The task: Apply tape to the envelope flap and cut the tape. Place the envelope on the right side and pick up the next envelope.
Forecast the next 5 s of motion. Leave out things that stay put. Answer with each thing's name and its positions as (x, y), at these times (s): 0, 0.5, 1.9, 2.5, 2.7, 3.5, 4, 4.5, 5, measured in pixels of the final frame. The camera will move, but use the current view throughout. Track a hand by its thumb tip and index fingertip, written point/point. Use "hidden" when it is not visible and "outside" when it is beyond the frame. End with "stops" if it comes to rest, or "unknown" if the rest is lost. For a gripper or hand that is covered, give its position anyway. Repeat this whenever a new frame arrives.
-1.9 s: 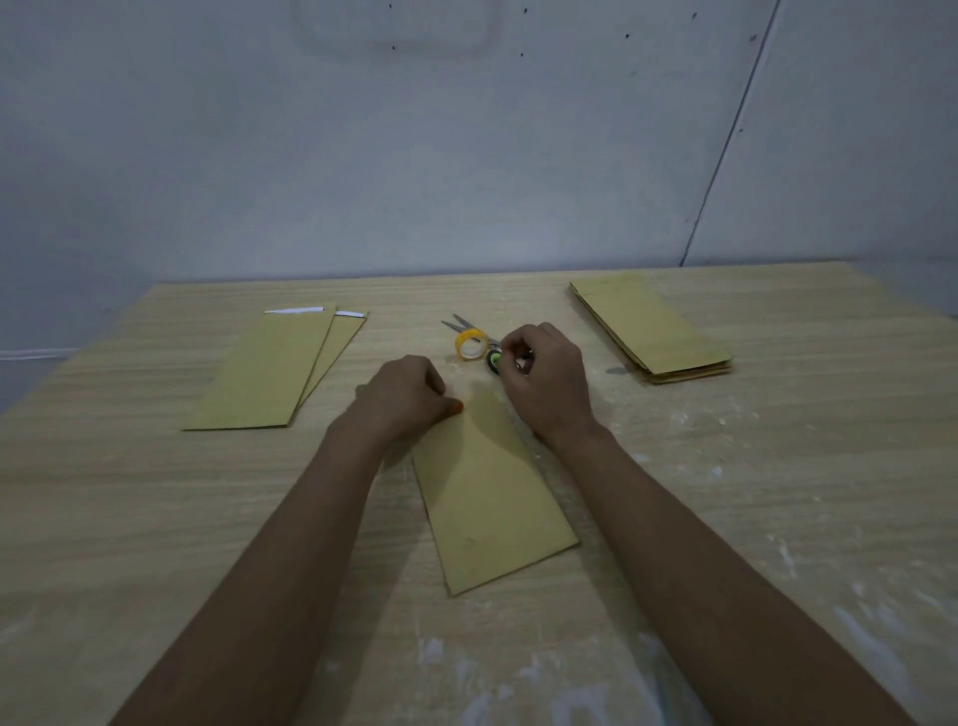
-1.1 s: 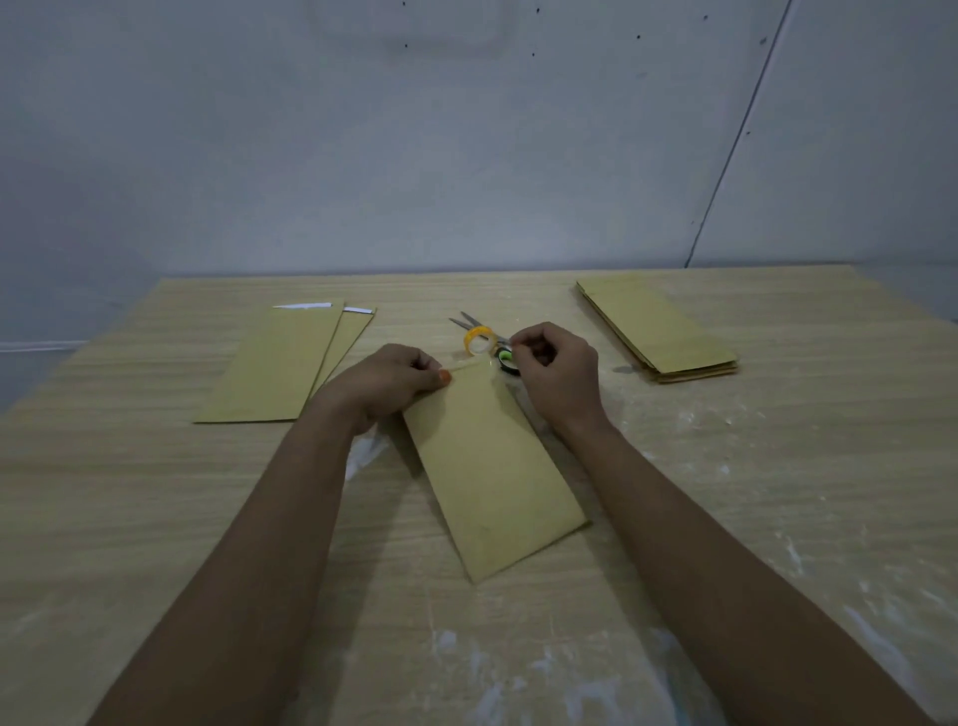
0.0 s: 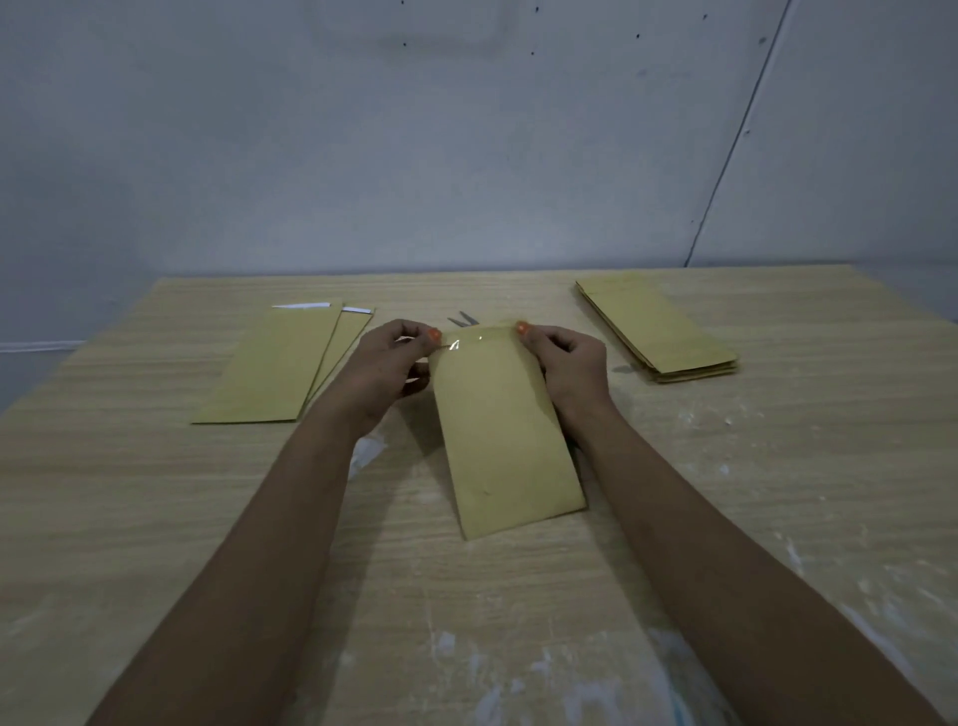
brown paper envelope: (501, 424) (504, 416) (470, 353) (590, 307) (623, 309) (643, 313) (652, 320) stops
left hand: (438, 334)/(436, 340) (433, 324)/(432, 339) (413, 318)/(423, 332) (511, 383)/(518, 358) (543, 398)/(543, 385) (555, 410)/(550, 409) (543, 409)/(545, 399) (350, 379)/(306, 353) (303, 365)/(280, 369)
right hand: (523, 328)/(517, 338) (533, 321)/(528, 334) (448, 396)/(502, 325) (555, 341)/(615, 307) (591, 334)/(651, 307) (611, 325)/(672, 302) (596, 303)/(616, 300) (441, 411)/(441, 415) (369, 380)/(363, 380)

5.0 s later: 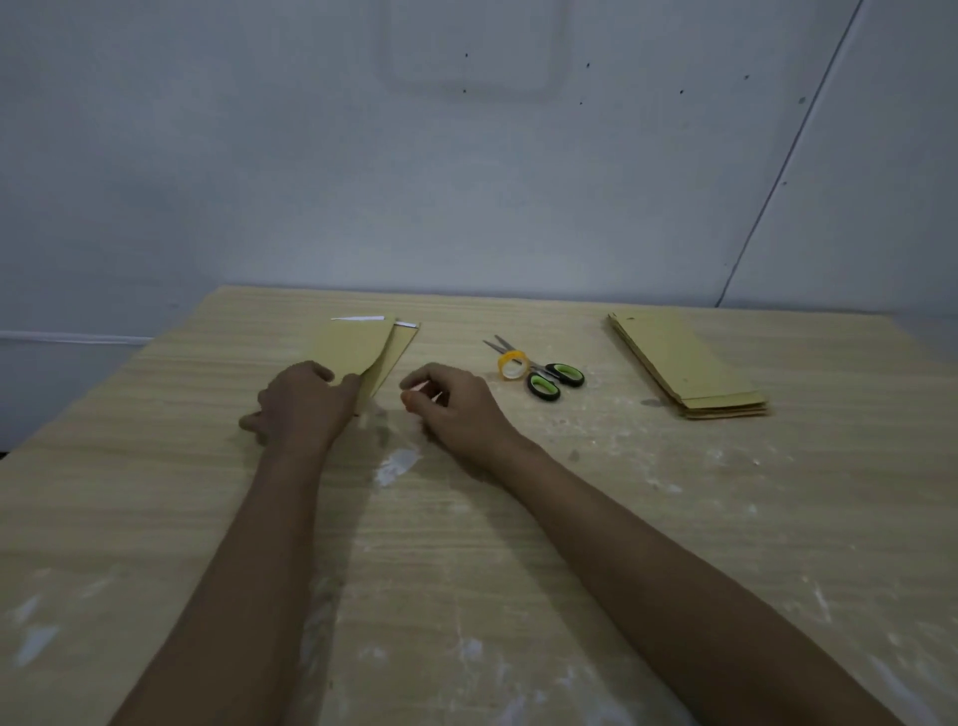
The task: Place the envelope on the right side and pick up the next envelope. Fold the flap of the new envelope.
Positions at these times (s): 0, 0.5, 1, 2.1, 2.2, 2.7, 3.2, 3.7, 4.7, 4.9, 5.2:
brown paper envelope: (332, 364) (353, 348) (408, 388) (512, 515) (502, 519) (487, 518) (494, 515) (530, 538) (544, 525) stops
left hand: (348, 376)/(326, 378) (374, 356)/(376, 360) (371, 342)/(358, 326) (479, 383)/(488, 400) (482, 387)/(489, 405) (487, 388)/(497, 400) (508, 414)/(510, 395) (506, 418)/(501, 413) (505, 419)/(495, 406) (501, 418)/(492, 412) (504, 417)/(497, 404)
right hand: (410, 394)/(404, 394) (382, 326)/(360, 336) (448, 394)/(432, 357) (519, 436)/(522, 392) (521, 432)/(525, 399) (523, 419)/(542, 411) (536, 414)/(545, 410) (526, 427)/(538, 415) (533, 415)/(546, 411) stops

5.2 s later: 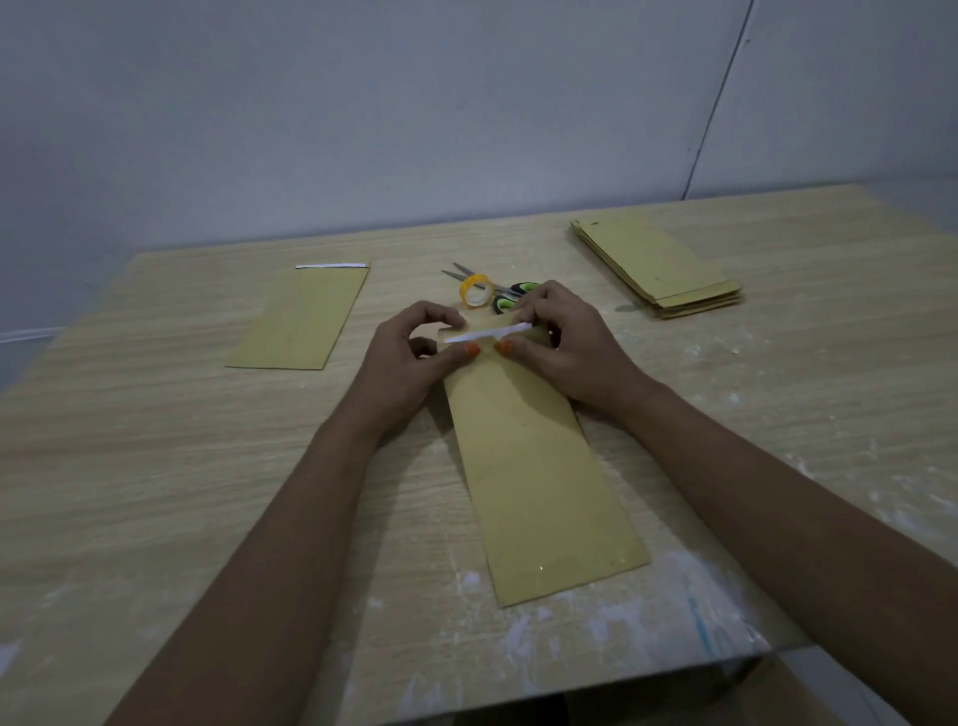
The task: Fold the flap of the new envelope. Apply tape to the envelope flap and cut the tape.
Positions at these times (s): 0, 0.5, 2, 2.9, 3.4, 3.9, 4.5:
brown paper envelope: (528, 451) (515, 467) (484, 454) (508, 443) (500, 425) stops
small yellow tape roll: (476, 290) (476, 290) (476, 290) (476, 290) (476, 290) (474, 290) (447, 307)
left hand: (472, 345)/(463, 332) (476, 353)/(470, 350) (463, 342)/(479, 327) (460, 343)/(459, 334) (427, 341)/(435, 323) (440, 330)/(442, 312) (431, 314)/(438, 309)
right hand: (502, 342)/(515, 332) (498, 351)/(516, 346) (516, 343)/(495, 328) (489, 335)/(493, 324) (515, 290)/(515, 275) (481, 288)/(480, 278) (452, 304)/(449, 308)

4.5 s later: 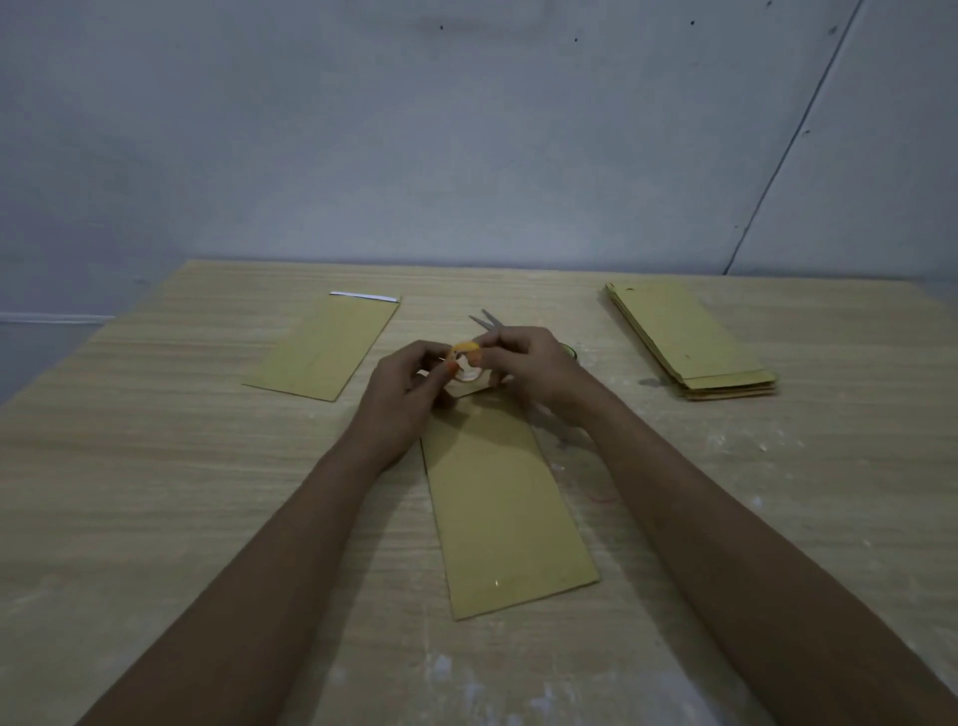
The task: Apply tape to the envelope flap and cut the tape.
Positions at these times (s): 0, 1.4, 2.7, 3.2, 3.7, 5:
small yellow tape roll: (465, 361) (471, 362) (458, 363) (466, 363) (453, 366) (439, 373)
left hand: (450, 363)/(457, 359) (460, 369)/(462, 354) (460, 380)/(453, 368) (464, 368)/(456, 373) (457, 357)/(446, 376) (472, 356)/(448, 383)
right hand: (471, 357)/(468, 360) (483, 348)/(474, 353) (477, 348)/(476, 345) (479, 347)/(476, 353) (478, 346)/(475, 354) (484, 366)/(487, 365)

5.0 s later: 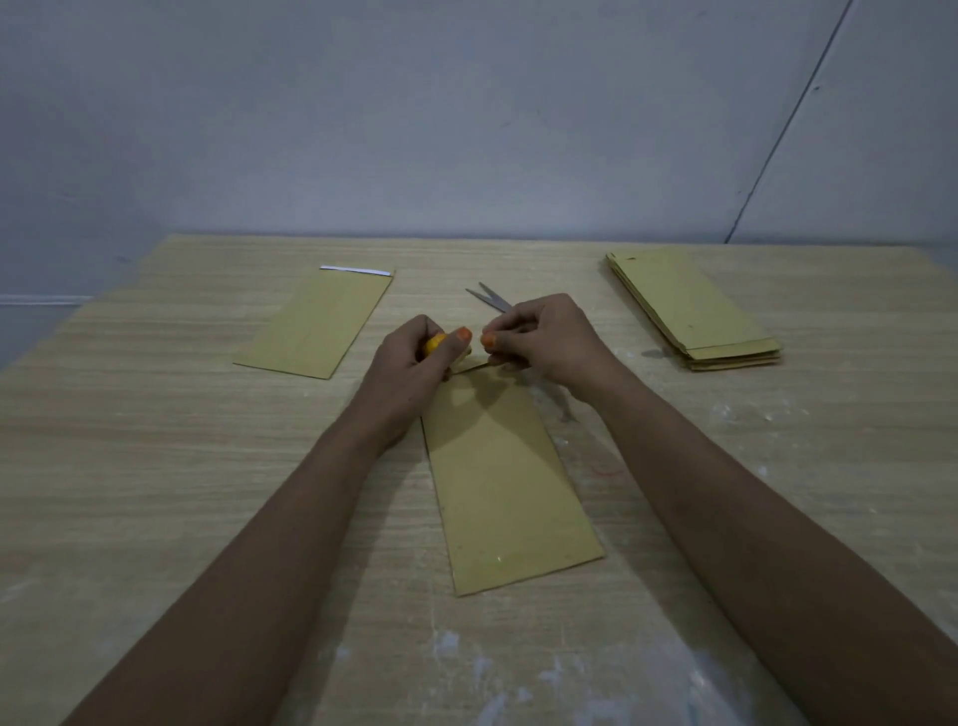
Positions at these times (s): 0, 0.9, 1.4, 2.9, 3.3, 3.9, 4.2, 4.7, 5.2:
small yellow tape roll: (439, 346) (444, 352) (442, 357) (450, 358) (455, 354) (463, 362) (463, 362) (439, 354) (421, 363)
left hand: (473, 328)/(447, 357) (473, 331)/(454, 368) (466, 350)/(466, 379) (476, 357)/(458, 378) (479, 351)/(446, 379) (485, 368)/(454, 382) (483, 369)/(452, 384) (471, 335)/(445, 365) (448, 366)/(410, 378)
right hand: (485, 339)/(488, 337) (491, 349)/(496, 356) (496, 355)/(500, 356) (503, 356)/(506, 364) (505, 364)/(513, 370) (510, 371)/(518, 374) (553, 351)/(558, 334) (495, 382)/(493, 363) (496, 389)/(495, 356)

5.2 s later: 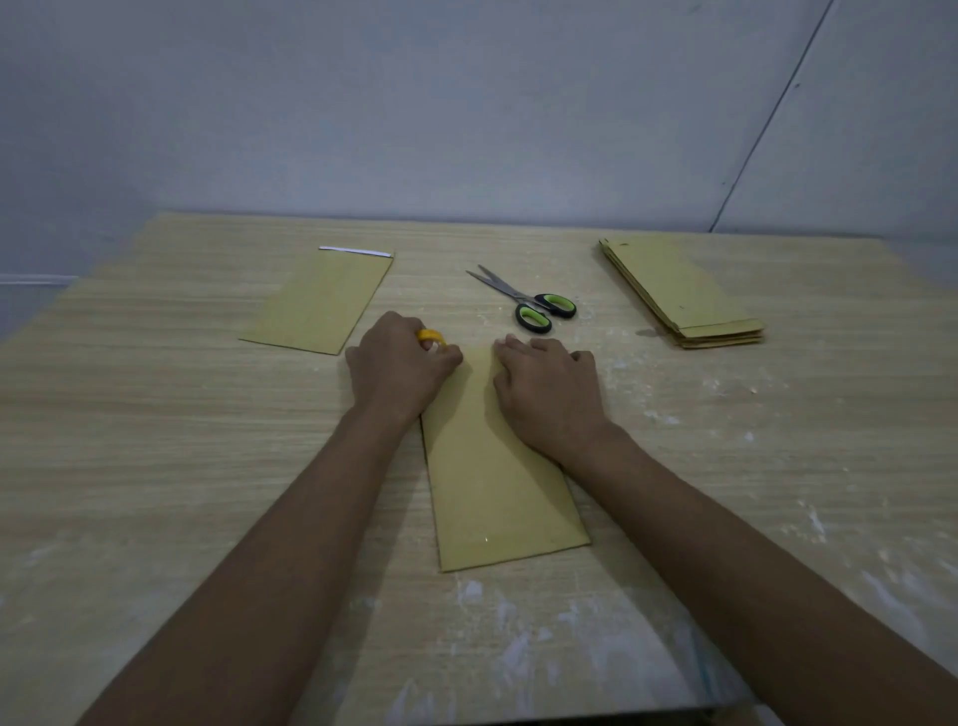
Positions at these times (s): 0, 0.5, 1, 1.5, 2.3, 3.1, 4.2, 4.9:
small yellow tape roll: (430, 340) (428, 340) (403, 342) (396, 344) (381, 349) (377, 351) (372, 349) (348, 325)
scissors with green and black handles: (521, 296) (521, 296) (521, 296) (521, 296) (521, 296) (503, 311) (435, 389) (425, 397)
left hand: (455, 343)/(419, 354) (455, 335)/(419, 361) (426, 348)/(396, 361) (421, 332)/(389, 370) (415, 338)/(373, 370) (395, 341)/(387, 364) (393, 339)/(384, 356) (399, 344)/(347, 329)
right hand: (503, 365)/(499, 335) (472, 375)/(467, 346) (469, 378)/(467, 338) (446, 381)/(440, 345) (452, 364)/(456, 333) (512, 326)/(535, 327) (456, 394)/(468, 389) (414, 427)/(469, 382)

